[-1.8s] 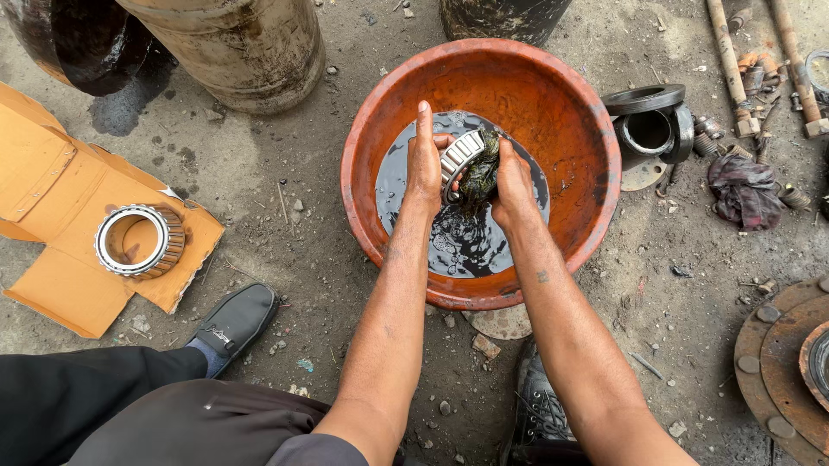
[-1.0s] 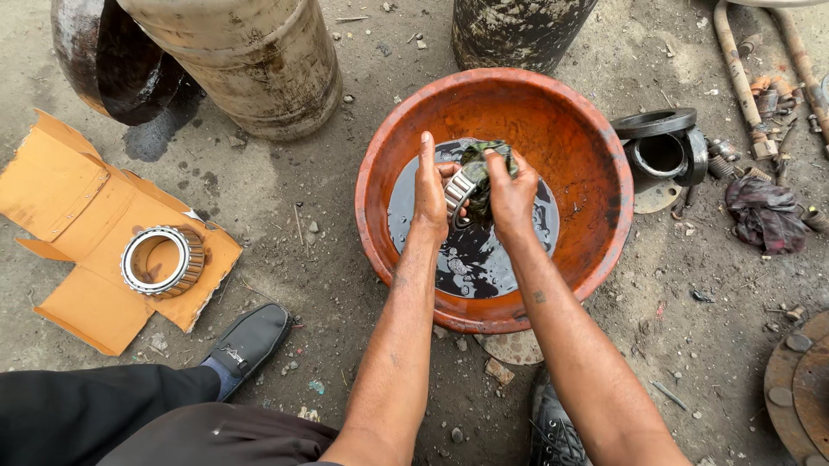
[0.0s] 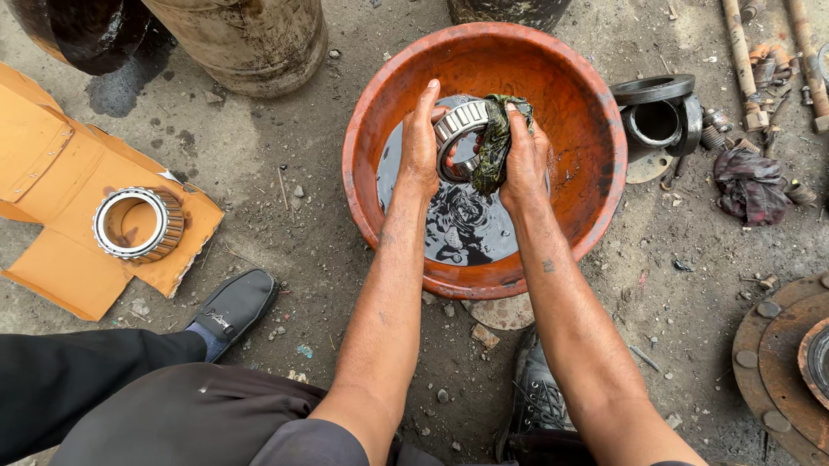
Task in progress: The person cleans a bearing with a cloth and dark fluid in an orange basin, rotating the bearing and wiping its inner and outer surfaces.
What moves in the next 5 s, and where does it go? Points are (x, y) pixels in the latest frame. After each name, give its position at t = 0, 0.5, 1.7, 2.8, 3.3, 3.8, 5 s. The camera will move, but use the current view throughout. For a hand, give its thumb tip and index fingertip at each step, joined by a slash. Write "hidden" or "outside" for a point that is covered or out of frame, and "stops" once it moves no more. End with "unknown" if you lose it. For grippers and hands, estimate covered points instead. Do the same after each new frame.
steel tapered roller bearing: (464, 138) (461, 136) (449, 157) (431, 160) (452, 175) (485, 149) (451, 177)
dark green oily cloth: (496, 142) (490, 125) (484, 175) (473, 193) (454, 154) (507, 177) (493, 182)
left hand: (431, 86)/(461, 124) (423, 85)/(457, 120) (443, 118)/(446, 143) (427, 144)/(435, 147) (450, 145)/(462, 148) (455, 111)/(470, 133) (451, 142)/(448, 151)
right hand: (513, 107)/(496, 111) (492, 103)/(486, 103) (475, 198)/(504, 162) (481, 179)/(477, 176) (457, 162)/(455, 134) (523, 148)/(494, 139) (478, 225)/(476, 183)

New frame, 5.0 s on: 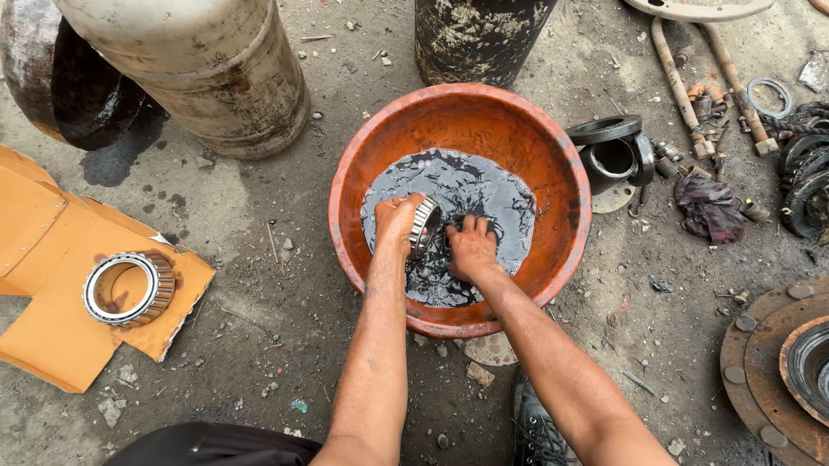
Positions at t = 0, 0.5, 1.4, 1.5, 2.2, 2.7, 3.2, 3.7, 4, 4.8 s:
steel tapered roller bearing: (425, 225) (427, 224) (442, 221) (451, 218) (447, 218) (432, 217) (423, 217) (430, 215) stops
dark green oily cloth: (465, 227) (466, 256) (462, 215) (483, 221) (467, 188) (474, 219) (465, 217) hidden hidden hidden
left hand: (422, 193)/(420, 202) (426, 201)/(425, 199) (404, 172)/(447, 194) (404, 168)/(449, 189) (447, 177)/(448, 197) (414, 176)/(420, 189) (405, 179)/(411, 188) (412, 177)/(415, 186) stops
right hand: (455, 268)/(450, 229) (454, 238)/(456, 233) (469, 180)/(462, 191) (484, 188)/(471, 190) (459, 187)/(462, 170) (477, 192)/(471, 190) (471, 199)/(478, 191) (452, 195)/(452, 185) (456, 194)/(452, 186) (455, 195)/(458, 194)

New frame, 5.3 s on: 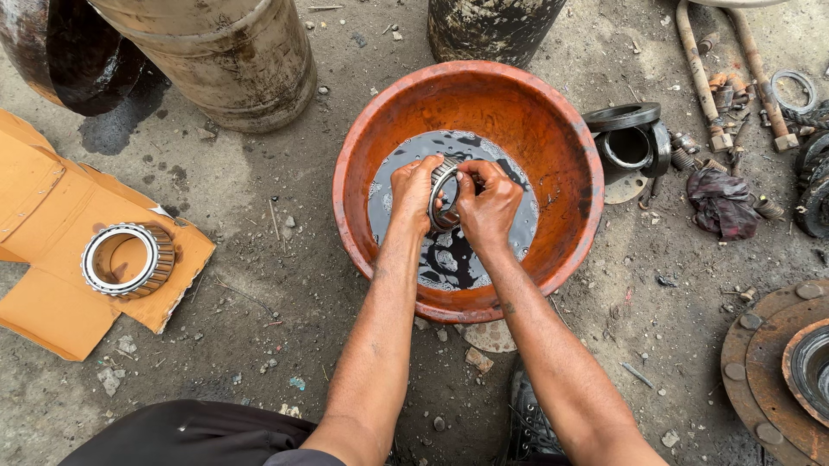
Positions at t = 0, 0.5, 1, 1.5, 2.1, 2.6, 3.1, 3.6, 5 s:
steel tapered roller bearing: (446, 194) (446, 196) (444, 191) (438, 180) (432, 176) (442, 175) (444, 179) (424, 190) (445, 203)
dark green oily cloth: hidden hidden hidden hidden hidden (432, 231) (441, 220) (437, 233) (480, 173)
left hand: (438, 156)/(440, 170) (432, 155)/(437, 166) (429, 153)/(435, 161) (418, 145)/(425, 154) (416, 144)/(422, 152) (426, 148)/(428, 160) (430, 155)/(433, 163) (408, 161)/(412, 163) (417, 157)/(444, 171)
right hand: (464, 173)/(462, 171) (472, 171)/(472, 168) (466, 165)/(469, 164) (467, 188)/(472, 184) (447, 211)/(447, 204) (438, 203)/(436, 201) (463, 172)/(465, 179) (431, 230)/(450, 197) (472, 162)/(468, 166)

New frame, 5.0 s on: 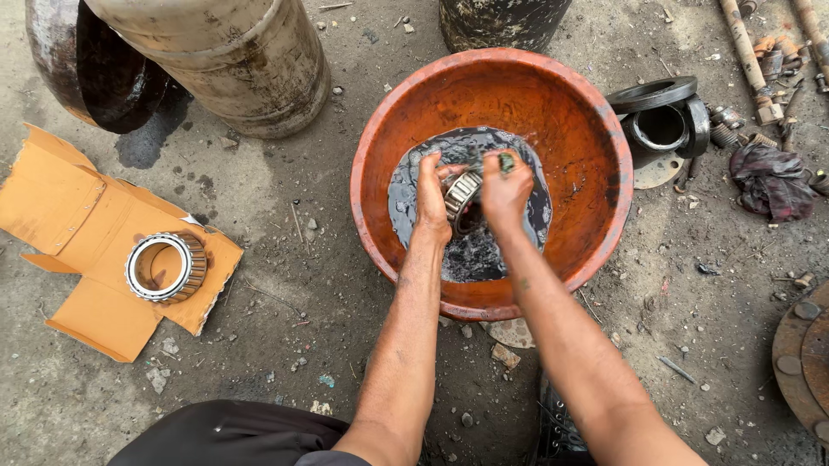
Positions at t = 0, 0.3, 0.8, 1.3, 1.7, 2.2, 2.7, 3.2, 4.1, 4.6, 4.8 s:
steel tapered roller bearing: (464, 201) (482, 189) (473, 196) (482, 177) (485, 205) (448, 177) (448, 183) (442, 183) (481, 193) (462, 197) (472, 191)
dark green oily cloth: (500, 168) (501, 202) (503, 169) (507, 196) (507, 166) (481, 188) (478, 218) (493, 206) (495, 204) (489, 166) (493, 210)
left hand: (434, 156)/(462, 168) (449, 144)/(474, 157) (466, 147)/(472, 158) (445, 139)/(456, 153) (489, 152)/(478, 178) (404, 150)/(422, 167) (417, 155)/(426, 162) (436, 165)/(445, 166) (462, 165)/(472, 180) (425, 149)/(452, 186) (419, 141)/(459, 177)
right hand: (491, 157)/(487, 162) (514, 171)/(487, 166) (487, 161)/(489, 158) (524, 165)/(501, 163) (495, 157)/(494, 169) (493, 160)/(474, 163) (475, 237)/(481, 208) (492, 222)/(494, 195) (501, 157)/(493, 156) (466, 158)/(473, 157) (502, 157)/(487, 159)

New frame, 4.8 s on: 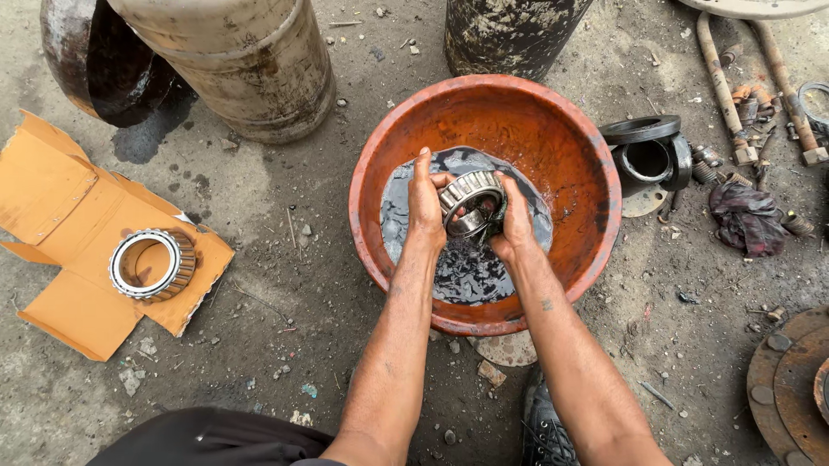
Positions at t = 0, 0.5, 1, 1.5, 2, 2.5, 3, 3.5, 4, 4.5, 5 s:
steel tapered roller bearing: (471, 203) (482, 198) (465, 209) (459, 199) (436, 207) (442, 213) (450, 207) (436, 218) (444, 213) (445, 207) (443, 223)
dark green oily cloth: (491, 223) (503, 205) (499, 185) (508, 208) (518, 232) stops
left hand: (423, 152)/(460, 189) (472, 160)/(478, 182) (470, 200)/(477, 192) (451, 185)/(466, 185) (429, 160)/(447, 173) (443, 174)/(458, 193) (435, 167)/(458, 189) (433, 165)/(453, 193) (432, 174)/(453, 195) (430, 170)/(453, 191) (433, 175)/(455, 200)
right hand: (501, 172)/(486, 173) (514, 164)/(499, 166) (479, 171)/(484, 165) (472, 178)/(489, 168) (443, 239)/(438, 181) (459, 192)/(447, 209) (439, 197)/(460, 184) (430, 252)/(435, 187) (473, 200)/(436, 229) (423, 229)/(456, 179) (454, 195)/(443, 197)

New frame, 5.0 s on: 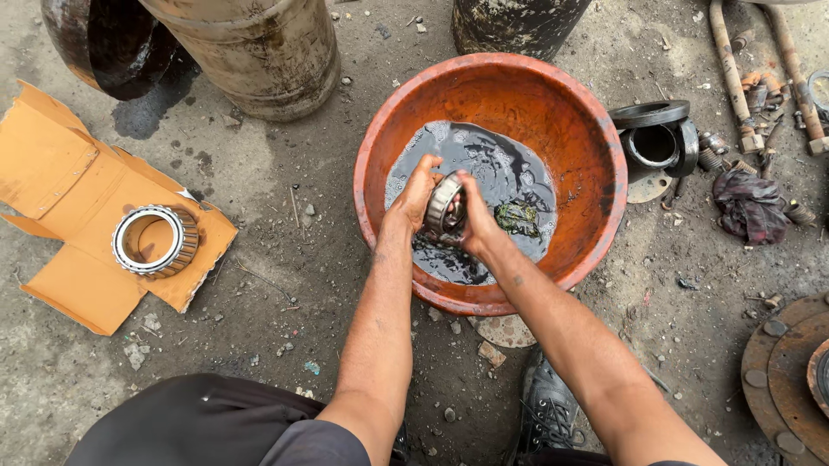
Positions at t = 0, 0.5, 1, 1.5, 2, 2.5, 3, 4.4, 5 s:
left hand: (438, 157)/(460, 183) (441, 155)/(461, 177) (441, 151)/(460, 178) (464, 171)/(472, 181) (451, 172)/(457, 178) (438, 203)/(431, 200) (435, 204)/(425, 197) (448, 141)/(465, 168) (458, 148)/(467, 165)
right hand: (459, 178)/(447, 181) (456, 172)/(453, 184) (436, 237)/(447, 172) (484, 173)/(454, 191) (470, 200)/(465, 196) (471, 209)/(476, 202) (467, 211)/(473, 203) (435, 196)/(459, 161) (462, 180)/(464, 185)

